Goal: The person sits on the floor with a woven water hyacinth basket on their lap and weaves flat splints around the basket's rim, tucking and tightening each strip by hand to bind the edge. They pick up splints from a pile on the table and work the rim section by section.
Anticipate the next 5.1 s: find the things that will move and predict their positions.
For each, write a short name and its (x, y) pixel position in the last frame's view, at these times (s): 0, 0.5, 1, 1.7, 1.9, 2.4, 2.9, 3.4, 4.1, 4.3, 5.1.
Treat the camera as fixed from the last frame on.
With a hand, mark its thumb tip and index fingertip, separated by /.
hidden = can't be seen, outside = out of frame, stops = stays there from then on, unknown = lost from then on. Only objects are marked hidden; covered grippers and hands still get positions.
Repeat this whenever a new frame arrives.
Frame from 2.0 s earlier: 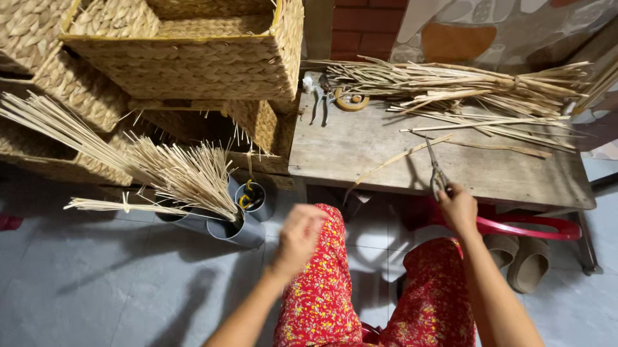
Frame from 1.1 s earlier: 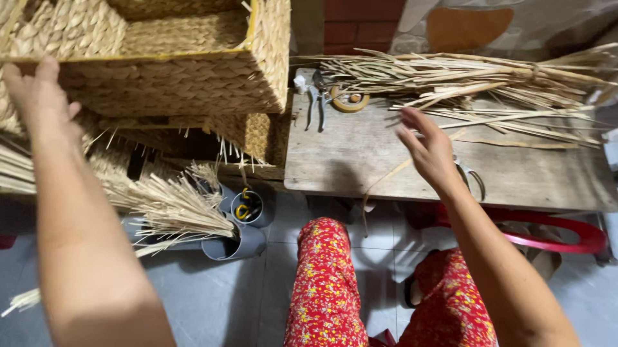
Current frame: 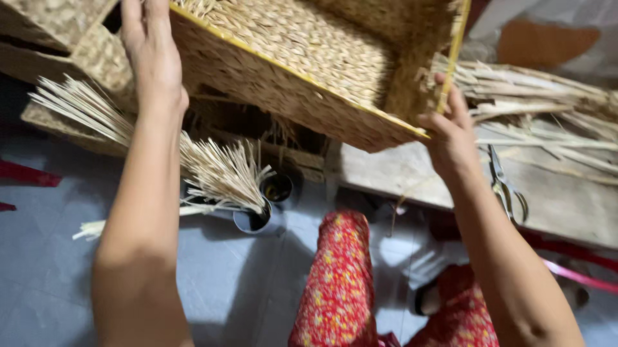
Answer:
woven basket with yellow rim: (314, 63) (413, 225) (353, 233) (290, 229) (277, 233) (294, 239) (308, 240) (323, 248) (308, 233) (311, 234) (412, 270)
small purple-grey stool: hidden hidden hidden hidden hidden hidden hidden (529, 299) (498, 305) (512, 301) (512, 301)
left hand: outside (266, 217)/(265, 193) (235, 239)/(227, 223) (186, 286)/(179, 262) (183, 301)/(172, 282) (190, 305)/(181, 283) (197, 301)/(185, 289) (201, 317)/(195, 294) (197, 292)/(187, 280) (201, 287)/(192, 273) (298, 274)/(300, 252)
right hand: (425, 121)/(436, 75) (576, 340)/(571, 284) (538, 308)/(518, 280) (604, 281)/(590, 274) (543, 274)/(529, 269) (403, 194)/(400, 199) (406, 199)/(400, 204) (395, 239)/(385, 239) (423, 307)/(420, 300) (441, 304)/(441, 294) outside/(524, 311)

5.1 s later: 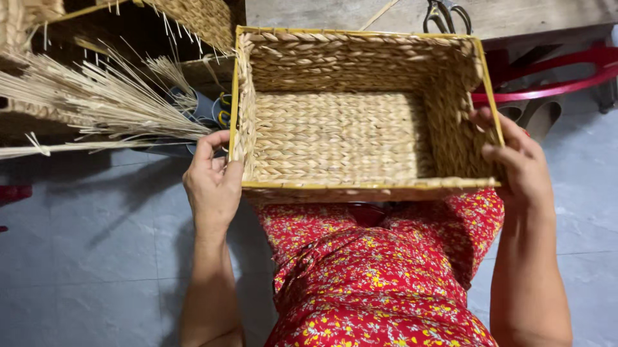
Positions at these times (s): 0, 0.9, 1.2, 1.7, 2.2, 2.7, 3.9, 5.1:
woven basket with yellow rim: (362, 118) (314, 130) (280, 134) (288, 129) (296, 123) (322, 110) (350, 75) (366, 118)
metal scissors: (442, 13) (442, 13) (442, 13) (442, 13) (442, 13) (442, 13) (448, 3) (398, 10)
red plastic chair: (541, 79) (541, 79) (503, 84) (531, 137) outside outside (617, 177) (617, 177)
left hand: (237, 156)/(229, 133) (207, 185)/(191, 162) (178, 190)/(160, 178) (176, 177)/(162, 155) (181, 157)/(169, 135) (206, 159)/(191, 132) (245, 123)/(234, 102) (267, 166)/(259, 150)
right hand: (489, 153)/(484, 115) (564, 66)/(544, 82) (539, 79)/(526, 79) outside outside outside (452, 25)/(465, 2) outside

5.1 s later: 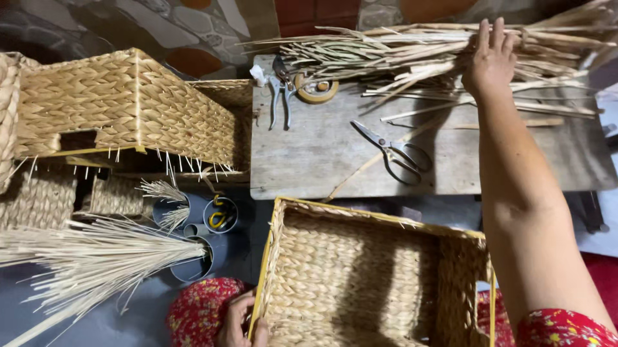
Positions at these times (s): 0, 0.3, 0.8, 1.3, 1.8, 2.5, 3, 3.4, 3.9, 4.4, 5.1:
woven basket with yellow rim: (372, 284) (373, 282) (379, 326) outside outside outside outside outside outside outside hidden
tied bundle of dried flat strips: (497, 48) (491, 48) outside outside outside outside outside (411, 204) (470, 278) stops
single flat hyacinth strip: hidden hidden hidden hidden (495, 242) (571, 248) outside (592, 339) outside outside (529, 223)
left hand: (260, 316)/(253, 298) (260, 317)/(252, 302) (267, 316)/(250, 299) (440, 331)/(433, 298) outside/(414, 323) outside/(425, 346) (382, 300)/(380, 272) (417, 136)/(429, 85) (291, 223)/(276, 193) (288, 280)/(276, 229) outside
right hand: (472, 61)/(485, 9) (471, 39)/(469, 30) outside (449, 237)/(437, 236) (449, 272)/(440, 272) outside outside (601, 326)/(584, 313) (490, 345)/(491, 325) (573, 333)/(573, 317) (515, 233)/(508, 224)

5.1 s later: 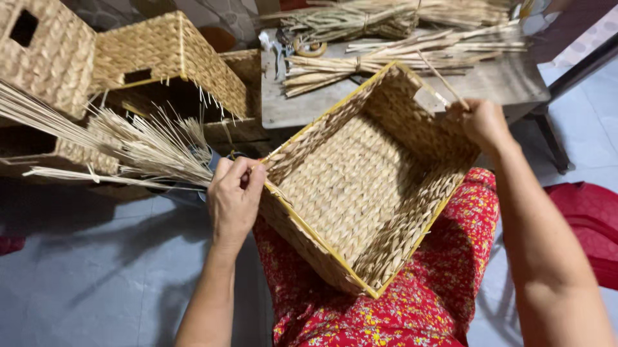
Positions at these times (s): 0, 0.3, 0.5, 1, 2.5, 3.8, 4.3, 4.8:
woven basket with yellow rim: (369, 181) (363, 184) (362, 190) (351, 163) (358, 211) (298, 200) (293, 213) (293, 215)
single flat hyacinth strip: (462, 102) (465, 157) (455, 194) (464, 141) (530, 182) (408, 294) (414, 332) (411, 334)
left hand: (262, 166)/(257, 167) (257, 167)/(257, 169) (257, 167)/(262, 169) (261, 207)/(262, 206) (309, 243)/(301, 227) (310, 254)/(306, 244) (317, 248)/(315, 243) (315, 247)/(316, 244)
right hand: (453, 112)/(449, 109) (471, 171)/(472, 164) (439, 216)/(440, 202) (442, 176)/(441, 152) (493, 192)/(476, 181) (379, 278)/(382, 288) (373, 276)/(374, 291) (366, 281)/(369, 299)

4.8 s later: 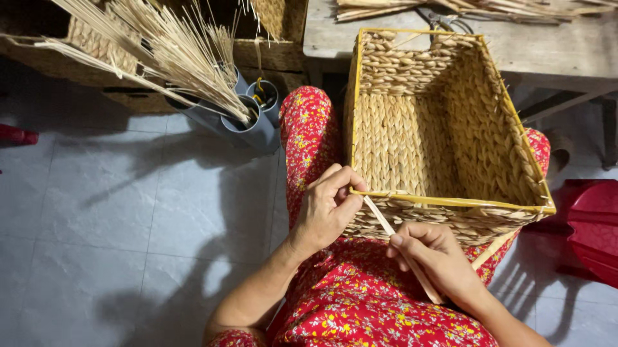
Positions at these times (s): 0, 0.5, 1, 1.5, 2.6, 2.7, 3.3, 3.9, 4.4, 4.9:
single flat hyacinth strip: (436, 297) (437, 299) (438, 303) (437, 307) (471, 267) (470, 267) (462, 266) (459, 262) stops
left hand: (356, 193)/(359, 190) (359, 192)/(360, 188) (357, 199)/(356, 174) (358, 199)/(355, 179) (357, 195)/(355, 185) (356, 196)/(355, 186) (357, 187)/(358, 187) (357, 188)/(354, 181) (357, 192)/(359, 182) (345, 172)/(341, 166)
right hand: (398, 238)/(396, 255) (399, 236)/(396, 254) (403, 239)/(398, 253) (402, 235)/(396, 250) (377, 227)/(364, 196) (378, 226)/(365, 196) (378, 225)/(366, 195) (374, 218)/(371, 199) (373, 217)/(364, 197) (376, 225)/(376, 203)

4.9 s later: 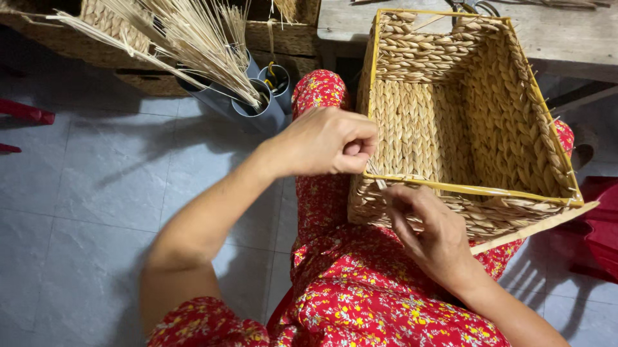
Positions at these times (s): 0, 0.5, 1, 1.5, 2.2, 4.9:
woven basket with yellow rim: (460, 123) (458, 123) (460, 127) (458, 125) (458, 119) (539, 197)
single flat hyacinth strip: (483, 248) (447, 257) (456, 249) (464, 246) (453, 236) (565, 342)
left hand: (363, 157)/(358, 150) (358, 173)/(360, 168) (360, 175)/(360, 169) (357, 172)/(358, 169) (357, 174)/(363, 166) unknown
right hand: (392, 212)/(394, 189) (379, 161)/(380, 155) (375, 168)/(377, 170) (372, 170)/(375, 165) (398, 193)/(400, 175) unknown

